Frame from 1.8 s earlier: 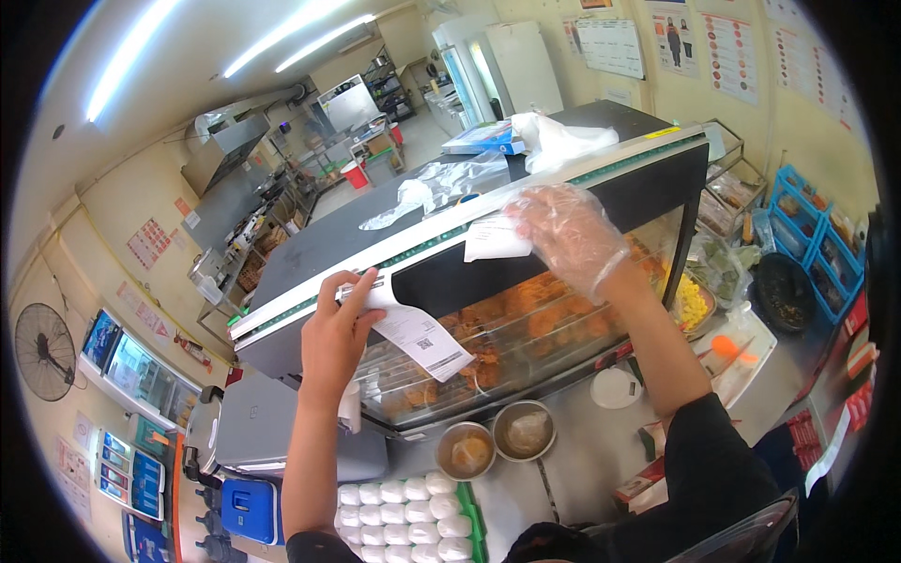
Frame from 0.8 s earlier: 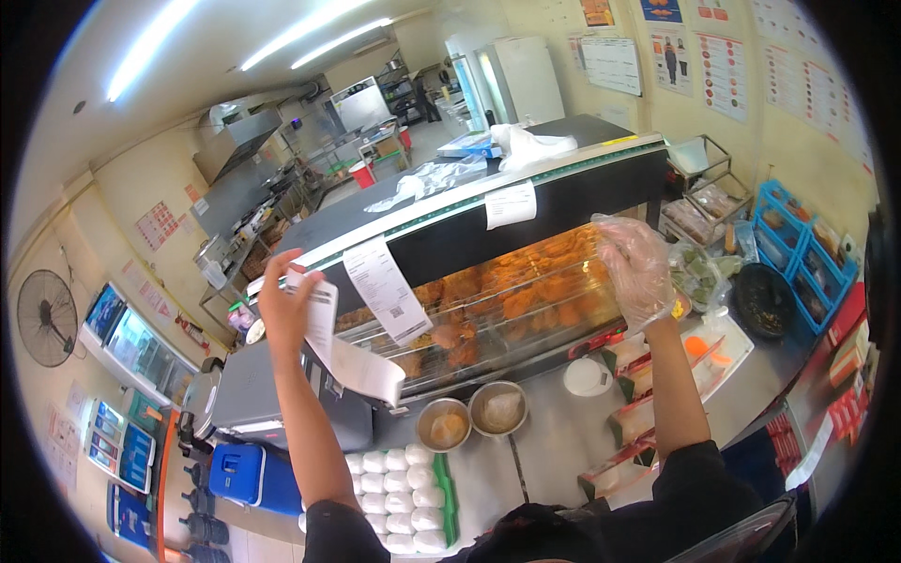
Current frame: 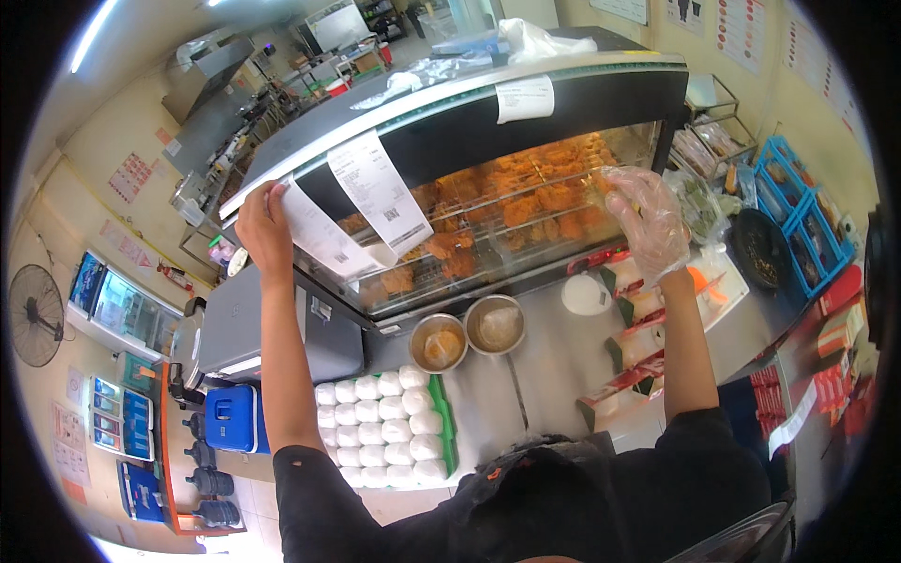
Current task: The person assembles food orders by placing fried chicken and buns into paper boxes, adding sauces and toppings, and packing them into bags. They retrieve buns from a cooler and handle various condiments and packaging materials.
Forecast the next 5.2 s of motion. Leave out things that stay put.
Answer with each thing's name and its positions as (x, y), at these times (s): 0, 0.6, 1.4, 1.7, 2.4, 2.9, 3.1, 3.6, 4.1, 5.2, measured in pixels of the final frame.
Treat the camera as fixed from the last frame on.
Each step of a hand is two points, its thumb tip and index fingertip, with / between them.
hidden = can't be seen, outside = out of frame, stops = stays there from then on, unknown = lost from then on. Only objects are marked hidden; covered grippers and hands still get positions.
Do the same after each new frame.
curled white receipt with QR code: (327, 235) (321, 229) (308, 232) stops
sliding glass door of food warmer: (556, 197) (556, 197) (556, 197) (576, 192) (484, 220) (444, 235) stops
left hand: (282, 187)/(276, 185) (290, 193)/(277, 182) (538, 230)/(550, 204) (536, 223)/(554, 182) (552, 196)/(557, 159) (540, 297)/(536, 273) (550, 430)/(548, 425) (518, 512)/(512, 505) (486, 538)/(479, 534) (538, 444)/(543, 430)
right hand: (617, 201)/(611, 177) (644, 255)/(640, 236) (625, 355)/(623, 353) (644, 351)/(644, 358) (681, 264)/(671, 263) (542, 262)/(533, 227) (527, 281)/(512, 247) (527, 244)/(518, 237) (515, 245)/(508, 241) (658, 361)/(653, 366)

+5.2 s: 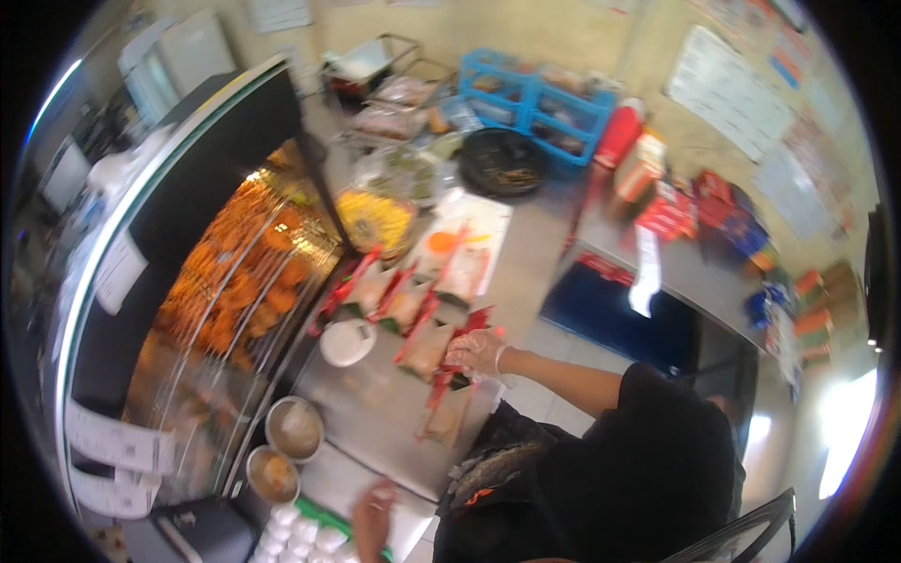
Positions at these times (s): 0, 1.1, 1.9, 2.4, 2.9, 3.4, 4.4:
yellow and white paper food box: hidden (815, 202) (775, 246) (774, 247) (786, 233) (787, 230) (719, 465)
left hand: (408, 507)/(402, 493) (807, 220)/(809, 241) (769, 257)/(772, 250) (768, 252)/(773, 245) (785, 223)/(784, 221) (783, 215)/(785, 208) (685, 469)/(706, 455)
right hand: (452, 360)/(452, 365) (712, 326)/(708, 330) (765, 324)/(760, 329) (776, 324)/(771, 328) (781, 320)/(776, 324) (782, 266)/(785, 253) (658, 448)/(644, 439)

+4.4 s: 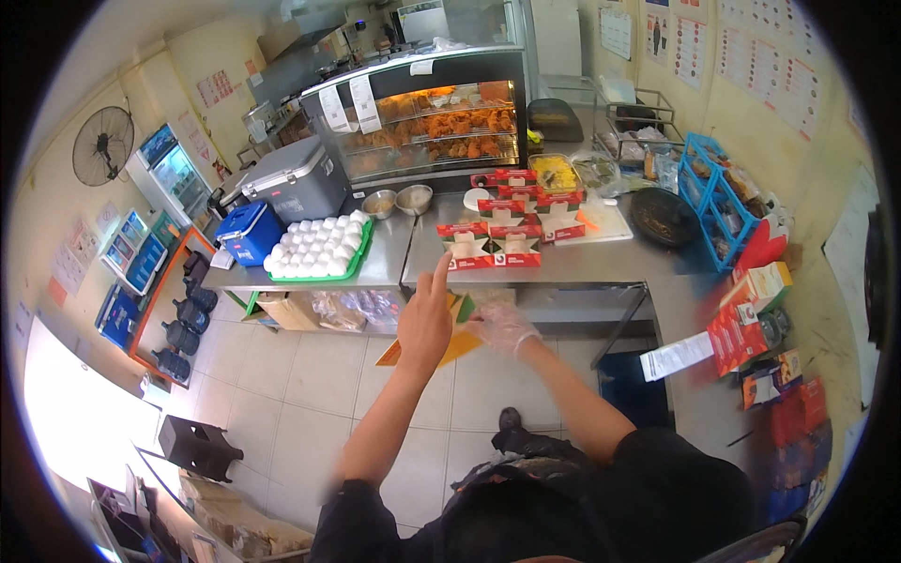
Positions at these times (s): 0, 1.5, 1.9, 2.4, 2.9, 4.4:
yellow and white paper food box: (443, 335) (352, 242) (311, 220) (336, 225) (377, 220) (387, 229)
left hand: (441, 307)/(447, 255) (325, 261)/(331, 250) (291, 239)/(299, 225) (314, 234)/(325, 225) (358, 231)/(355, 232) (376, 236)/(380, 242)
right hand: (469, 331)/(476, 318) (390, 249)/(393, 245) (348, 220)/(352, 217) (377, 229)/(385, 225) (411, 230)/(419, 232) (434, 192)/(436, 194)

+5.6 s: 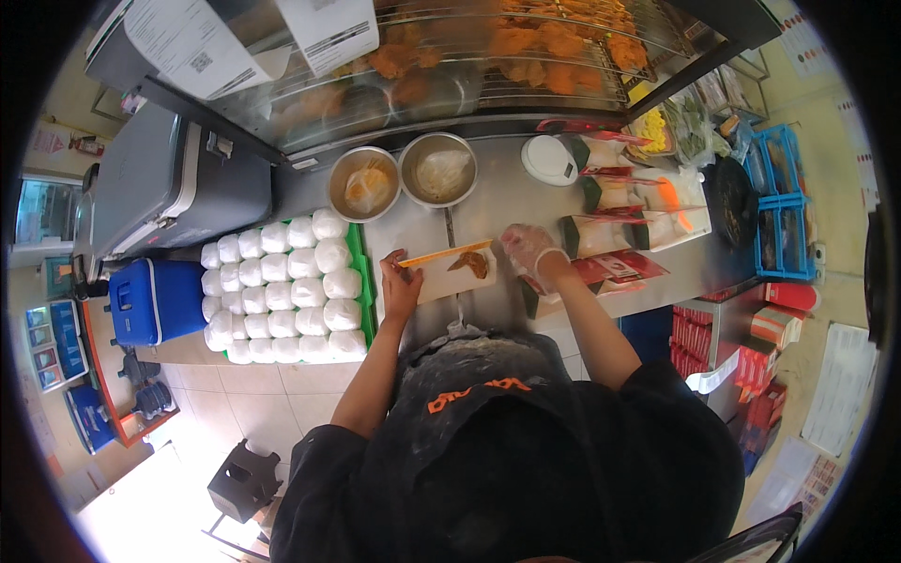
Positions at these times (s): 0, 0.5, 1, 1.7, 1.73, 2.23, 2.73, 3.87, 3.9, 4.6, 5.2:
yellow and white paper food box: (450, 270) (442, 263) (437, 261) (434, 253) (433, 252) (441, 254) (441, 256) (443, 253) (443, 253) (439, 246) (448, 244)
fried chicken piece: hidden (526, 75) (498, 74) (510, 157) (511, 169) (455, 253) (466, 250) (470, 249) stops
left hand: (416, 270)/(403, 256) (401, 277)/(409, 258) (397, 276)/(403, 260) (398, 279)/(402, 256) (398, 279)/(402, 256) (403, 277)/(414, 252) (407, 279)/(415, 255) (408, 274)/(411, 252) stops
right hand: (509, 245)/(506, 240) (521, 98)/(520, 81) (486, 74)/(482, 68) (516, 154)/(512, 137) (515, 165)/(511, 147) (451, 263)/(448, 253) (468, 244)/(470, 243) (478, 256)/(478, 241) (476, 256)/(476, 240) (471, 244)/(470, 233) (510, 81)/(521, 82)

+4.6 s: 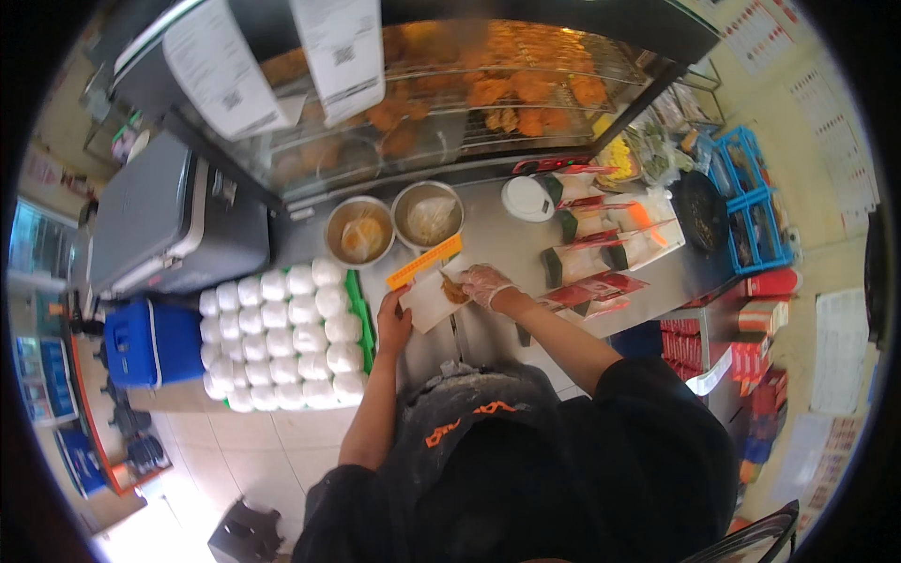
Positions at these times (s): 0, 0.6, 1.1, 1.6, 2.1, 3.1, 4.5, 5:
fried chicken piece: hidden (530, 125) (516, 121) (506, 123) (502, 175) (466, 269) (467, 277) (469, 276)
right hand: (464, 281)/(461, 272) (487, 127)/(497, 128) (494, 125)/(500, 126) (488, 131)/(497, 121) (517, 173)/(507, 163) (474, 272)/(476, 255) (472, 280)/(465, 278) (500, 286)/(500, 280)

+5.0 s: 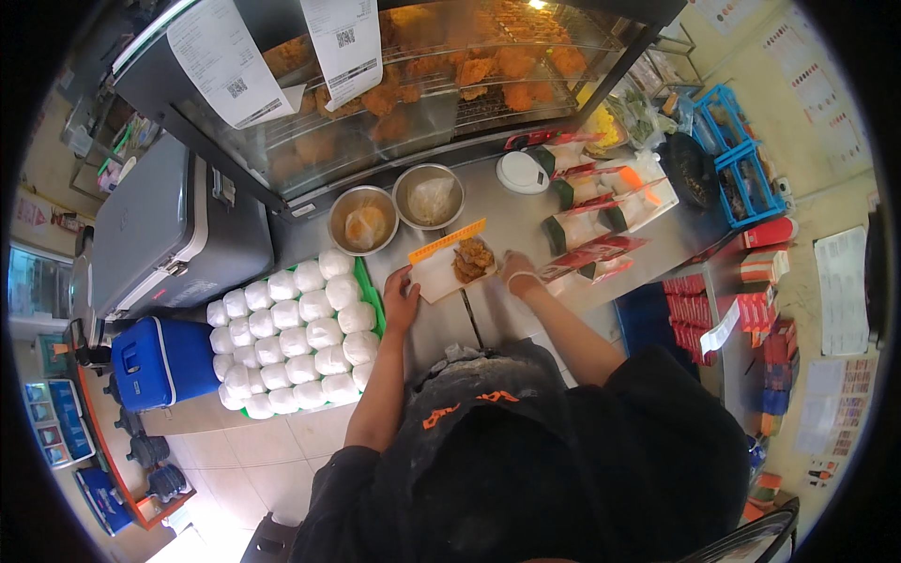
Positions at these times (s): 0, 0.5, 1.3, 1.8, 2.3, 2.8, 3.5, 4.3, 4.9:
gray cooler lid: (142, 221) (142, 221) (142, 221) (142, 221) (142, 221) (142, 221) (109, 229) (106, 147) (101, 149)
left hand: (419, 286)/(411, 265) (420, 286)/(411, 266) (434, 328)/(416, 313) (470, 336)/(458, 329) (436, 332)/(426, 328) (206, 363)/(191, 359) (93, 293)/(75, 282) (134, 249)/(124, 214) (146, 274)/(147, 258)
right hand: (506, 260)/(505, 255) (491, 263)/(492, 259) (515, 274)/(521, 276) (584, 238)/(579, 239) (590, 240)/(585, 232) (455, 258)/(440, 242) (156, 227)/(129, 213) (102, 96)/(108, 67) (100, 98)/(105, 73)

